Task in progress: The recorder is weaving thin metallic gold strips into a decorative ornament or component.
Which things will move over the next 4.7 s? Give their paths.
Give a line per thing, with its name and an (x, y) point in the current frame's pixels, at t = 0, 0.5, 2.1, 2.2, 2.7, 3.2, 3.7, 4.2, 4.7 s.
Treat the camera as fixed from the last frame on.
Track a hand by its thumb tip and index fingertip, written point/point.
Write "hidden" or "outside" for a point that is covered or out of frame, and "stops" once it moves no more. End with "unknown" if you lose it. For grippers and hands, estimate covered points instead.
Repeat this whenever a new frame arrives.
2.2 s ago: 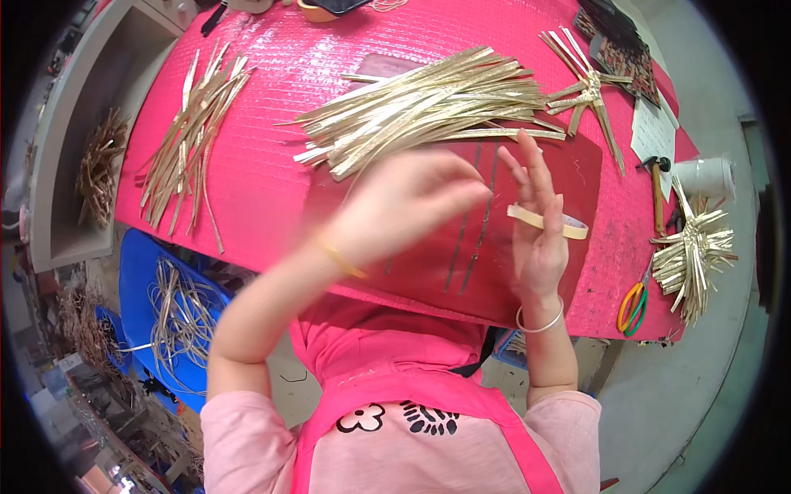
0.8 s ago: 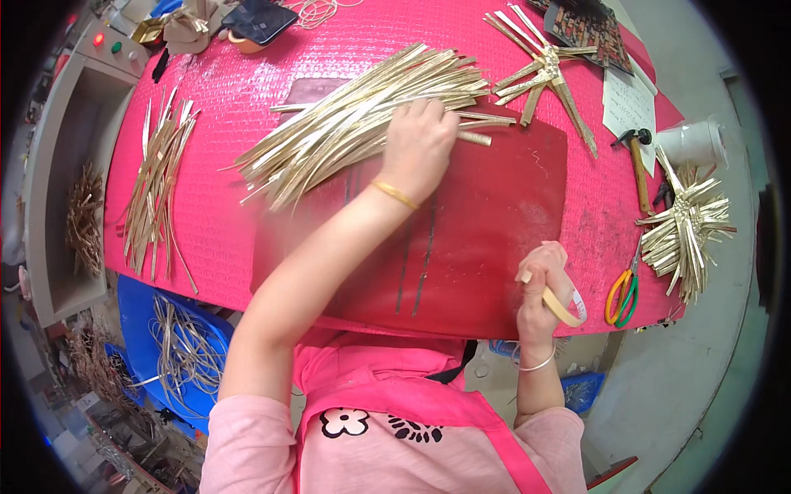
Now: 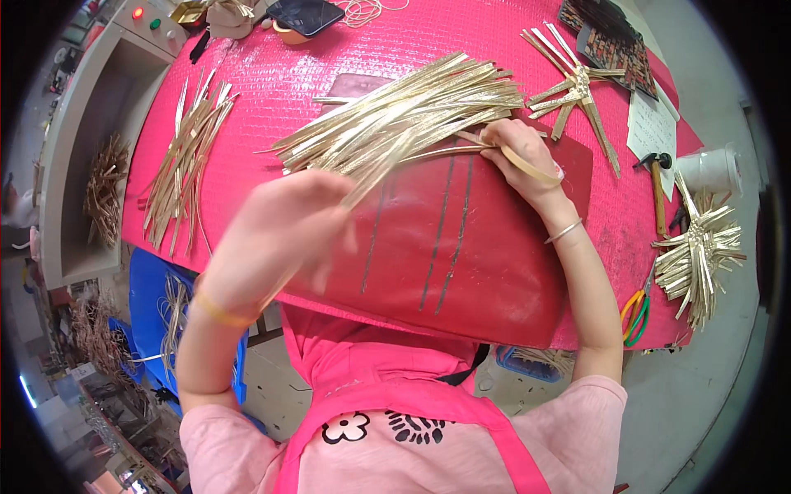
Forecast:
roll of beige tape: (531, 165) (549, 243) (549, 241) (547, 253) (491, 281) (471, 266) (457, 289) (461, 281) (451, 274)
small bunch of gold strips: (346, 207) (423, 252) (412, 256) (412, 253) (403, 245) (398, 239) (393, 244) (388, 242) (380, 247)
left hand: (348, 211)/(359, 202) (447, 233)/(466, 236) (405, 263)/(418, 262) (405, 260)/(419, 259) (396, 249)/(412, 245) (391, 251)/(404, 235) (379, 259)/(399, 241) (373, 247)/(395, 235) (351, 235)/(375, 218)
right hand: (492, 147)/(495, 140) (484, 223)/(496, 206) (498, 202)/(507, 170) (503, 228)/(492, 200) (431, 250)/(437, 218) (397, 246)/(411, 211) (390, 247)/(409, 222) (412, 236)/(409, 223) (391, 254)/(393, 245)

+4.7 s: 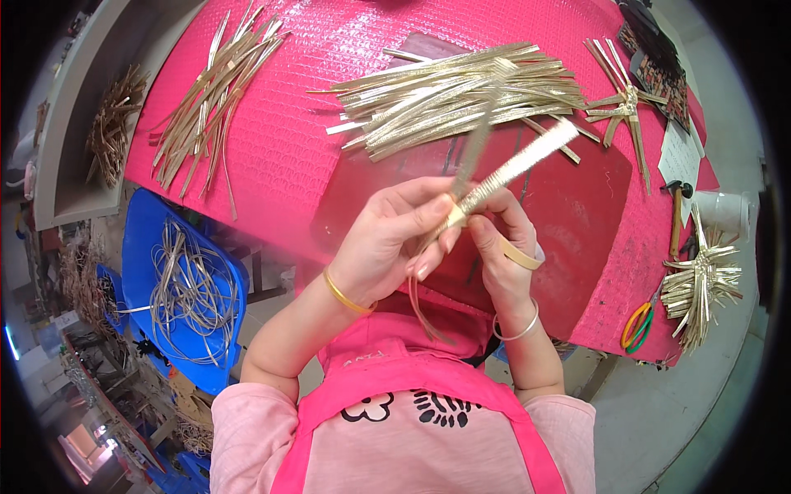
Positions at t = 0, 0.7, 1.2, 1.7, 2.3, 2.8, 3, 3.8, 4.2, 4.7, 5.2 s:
roll of beige tape: (519, 252) (522, 252) (523, 249) (602, 204) (659, 185) (585, 208) (586, 214) (611, 234) (626, 215) (622, 169) (559, 243)
small bunch of gold strips: (456, 212) (464, 215) (452, 212) (245, 84) hidden hidden hidden hidden hidden hidden hidden
small bunch of gold strips: hidden hidden hidden hidden (494, 181) (452, 252) (444, 228) (490, 241) (494, 239) (477, 236) (482, 211)
left hand: (436, 193)/(456, 182) (449, 213)/(457, 197) (447, 220)/(453, 207) (234, 79)/(235, 60) (584, 179)/(577, 182) (475, 229)/(487, 238) (460, 204)/(479, 213) (501, 226)/(515, 212) (499, 229)/(511, 218) (468, 247)/(472, 242) (470, 221)/(478, 214)
right hand: (464, 221)/(462, 213) (474, 216)/(472, 205) (447, 211)/(455, 217) (548, 177)/(551, 188) (618, 163)/(636, 149) (528, 193)/(544, 180) (525, 197)/(543, 182) (541, 200)/(570, 180) (553, 181)/(577, 171) (558, 135)/(575, 127) (559, 221)/(530, 147)

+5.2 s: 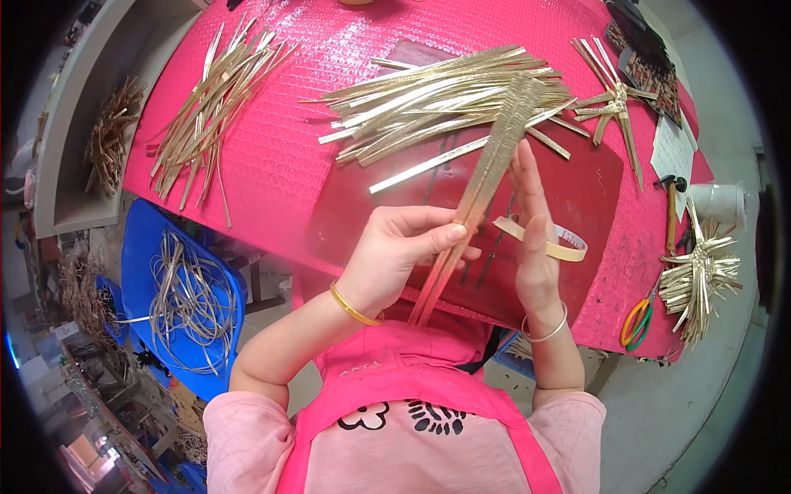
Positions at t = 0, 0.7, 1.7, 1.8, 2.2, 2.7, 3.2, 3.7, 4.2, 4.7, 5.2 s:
roll of beige tape: (549, 241) (550, 261) (544, 256) (541, 241) (516, 229) (529, 238) (517, 235) (515, 259) (502, 255) (507, 249) (514, 234)
small bunch of gold strips: (471, 212) (449, 198) (380, 180) (400, 174) (431, 201) (436, 201) (443, 196) (437, 205) (442, 209) (453, 201) (425, 224)
left hand: (459, 223)/(468, 216) (444, 204)/(453, 204) (370, 182)/(389, 176) (389, 180)/(407, 175) (425, 196)/(440, 189) (431, 204)/(442, 195) (436, 206)/(448, 195) (415, 202)/(436, 197) (430, 218)/(439, 203) (445, 217)/(443, 199) (417, 232)/(425, 228)
right hand: (546, 218)/(517, 147) (496, 221)/(498, 233) (517, 206)/(512, 208) (506, 199)/(496, 205) (473, 195)/(472, 186) (481, 200)/(487, 179) (448, 199)/(475, 175) (464, 213)/(487, 191) (445, 217)/(465, 198) (451, 210)/(465, 201) (436, 227)/(440, 225)

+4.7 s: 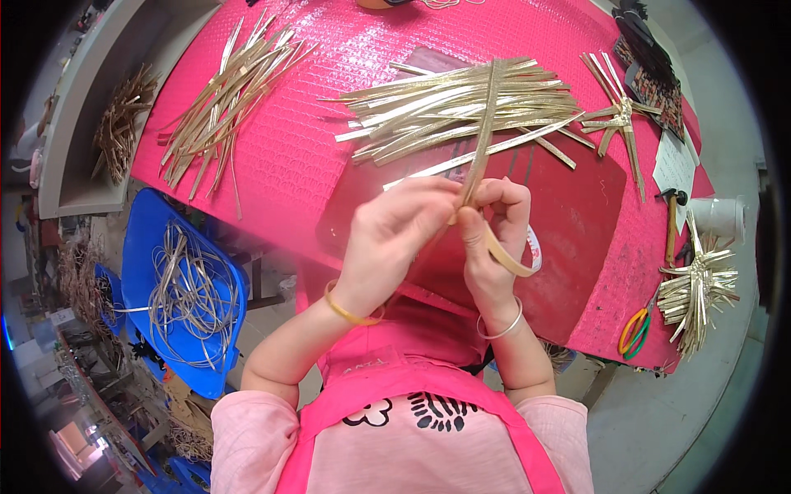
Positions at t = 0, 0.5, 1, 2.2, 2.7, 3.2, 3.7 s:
roll of beige tape: (514, 249) (521, 235) (618, 150) (578, 277) (646, 227) (637, 237) (569, 260)
small bunch of gold strips: (465, 201) (437, 223) hidden hidden hidden hidden hidden
small bunch of gold strips: hidden hidden hidden (446, 338) (502, 283) (478, 239) (514, 243)
left hand: (457, 216)/(456, 199) (430, 229)/(437, 226) (459, 67)/(473, 40) (468, 318)/(478, 307) (487, 295)/(491, 285) (474, 249)/(476, 250) (510, 256)/(519, 251)
right hand: (463, 210)/(475, 202) (447, 225)/(451, 224) (582, 112)/(590, 123) (504, 290)/(533, 237) (587, 208)/(607, 184) (623, 206)/(614, 165) (533, 272)/(564, 174)

